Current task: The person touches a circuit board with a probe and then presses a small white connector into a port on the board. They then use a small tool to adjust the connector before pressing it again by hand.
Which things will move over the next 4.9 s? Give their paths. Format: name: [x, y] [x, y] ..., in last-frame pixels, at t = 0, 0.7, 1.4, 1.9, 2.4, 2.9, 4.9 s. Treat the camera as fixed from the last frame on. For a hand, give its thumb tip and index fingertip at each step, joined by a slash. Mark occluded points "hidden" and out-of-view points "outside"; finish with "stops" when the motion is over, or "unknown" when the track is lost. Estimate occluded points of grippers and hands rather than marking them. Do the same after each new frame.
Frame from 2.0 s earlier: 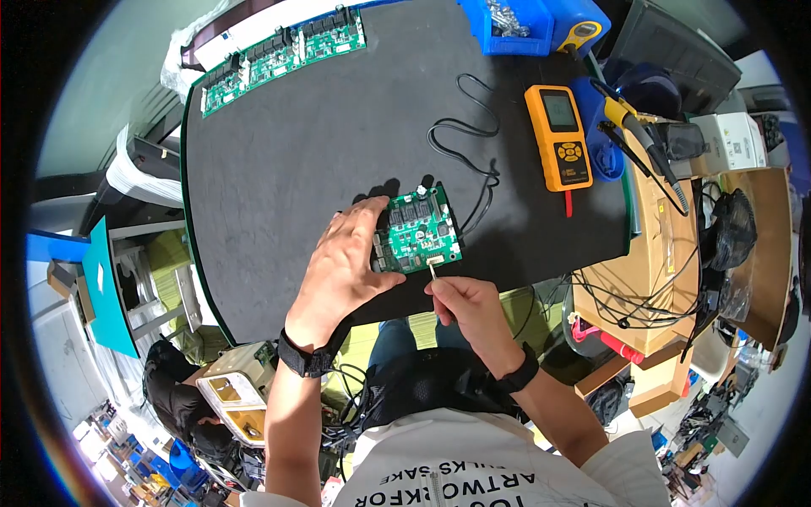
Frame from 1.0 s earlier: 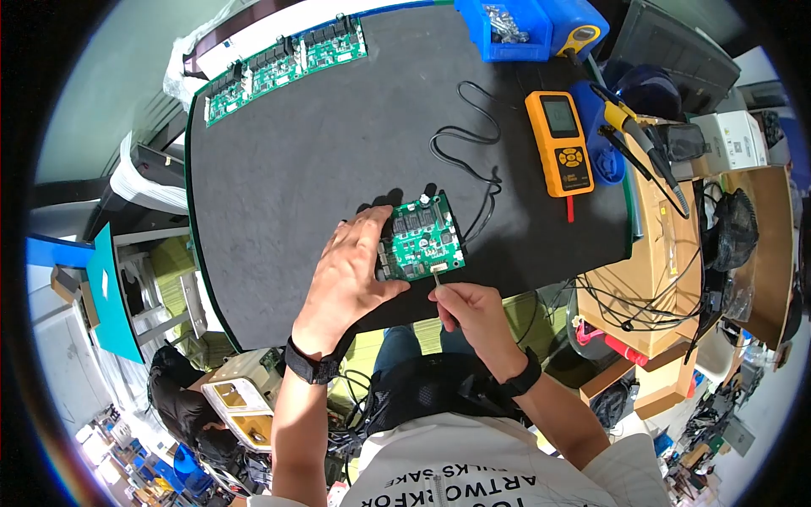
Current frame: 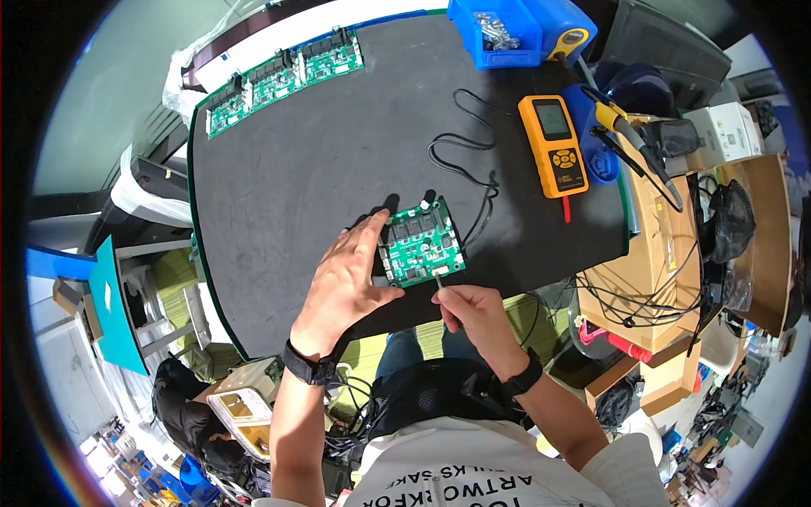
metal probe with black cable: [440, 284] [444, 288] [512, 221] [432, 240] [406, 246] [389, 255] [409, 282]
right hand: [440, 292]/[431, 305] [447, 296]/[438, 309] [521, 242]/[517, 230] [459, 246]/[463, 249] [420, 254]/[424, 237] [401, 262]/[410, 250] [420, 280]/[428, 281]

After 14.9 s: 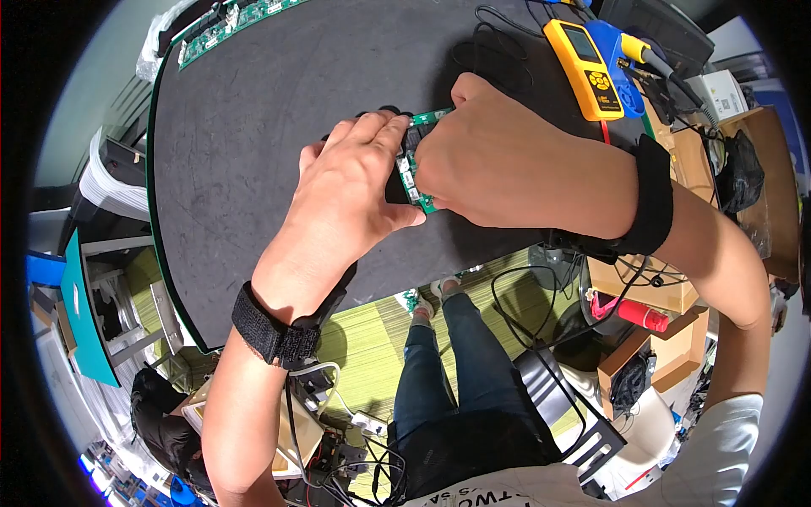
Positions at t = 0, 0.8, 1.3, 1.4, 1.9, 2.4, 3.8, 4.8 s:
left hand: [405, 217]/[405, 127] [405, 218]/[405, 124] [406, 210]/[403, 123] [404, 214]/[405, 124] [406, 210]/[402, 124] [404, 208]/[401, 123] [402, 215]/[405, 122] [360, 221]/[360, 150]
right hand: [439, 189]/[468, 189] [440, 189]/[467, 190] [445, 184]/[466, 192] [445, 187]/[466, 192] [439, 191]/[464, 191] [437, 193]/[463, 192] [448, 191]/[463, 196] [498, 137]/[496, 136]

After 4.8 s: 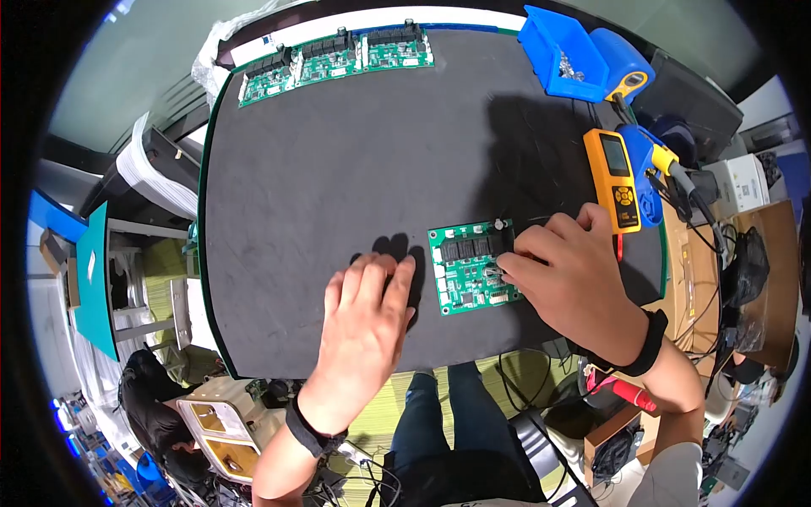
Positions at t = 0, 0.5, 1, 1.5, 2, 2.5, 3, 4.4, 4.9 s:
metal probe with black cable: [497, 273] [511, 222] [517, 255] [489, 306] stops
left hand: [399, 313]/[410, 260] [438, 337]/[434, 276] [437, 326]/[428, 218] [452, 333]/[456, 211] [460, 330]/[476, 203] [462, 334]/[474, 204] [463, 328]/[478, 200] [456, 335]/[465, 203] [457, 330]/[469, 200]
right hand: [522, 271]/[521, 271] [526, 231]/[532, 225] [531, 265]/[537, 254] [503, 311]/[507, 300] [503, 317]/[506, 300] [515, 309]/[511, 299] [514, 308]/[512, 301] [511, 306]/[511, 300] [504, 310]/[519, 299]

